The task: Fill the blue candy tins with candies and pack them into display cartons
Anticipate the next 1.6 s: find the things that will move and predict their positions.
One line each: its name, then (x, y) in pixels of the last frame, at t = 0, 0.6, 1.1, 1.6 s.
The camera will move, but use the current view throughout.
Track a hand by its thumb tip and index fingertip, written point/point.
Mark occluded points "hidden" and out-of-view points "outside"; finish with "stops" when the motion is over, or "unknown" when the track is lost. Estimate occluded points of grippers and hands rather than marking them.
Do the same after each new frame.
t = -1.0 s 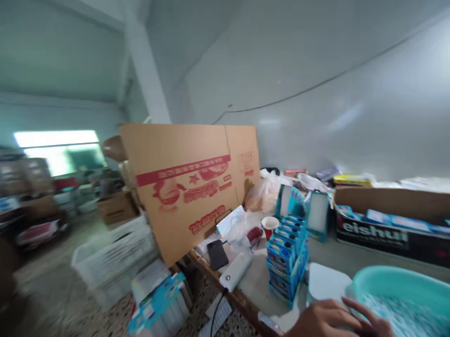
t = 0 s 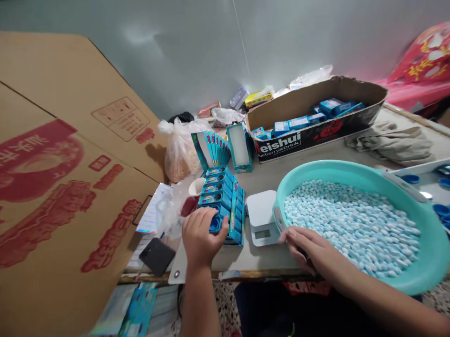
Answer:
small round blue tin lid: hidden (317, 237) (327, 237) (338, 237)
left hand: (225, 218)/(218, 214) (271, 254)/(271, 247) (328, 251)/(332, 244) (201, 210)/(204, 207)
right hand: (284, 230)/(280, 248) (299, 202)/(301, 226) (316, 206)/(306, 228) (324, 206)/(313, 218)

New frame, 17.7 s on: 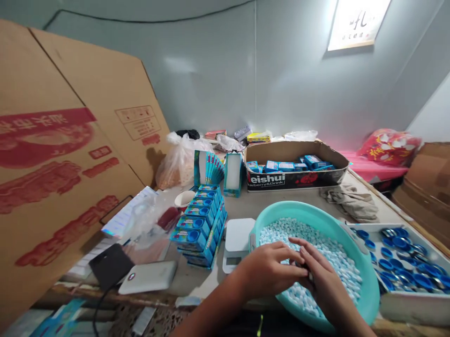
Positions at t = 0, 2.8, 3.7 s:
empty teal display carton: (233, 173) (232, 167) (202, 145)
left hand: (304, 285)/(311, 281) (239, 178)/(233, 180) (221, 171)/(210, 166)
right hand: (300, 249)/(288, 243) (287, 277)/(275, 268) (302, 272)/(287, 270)

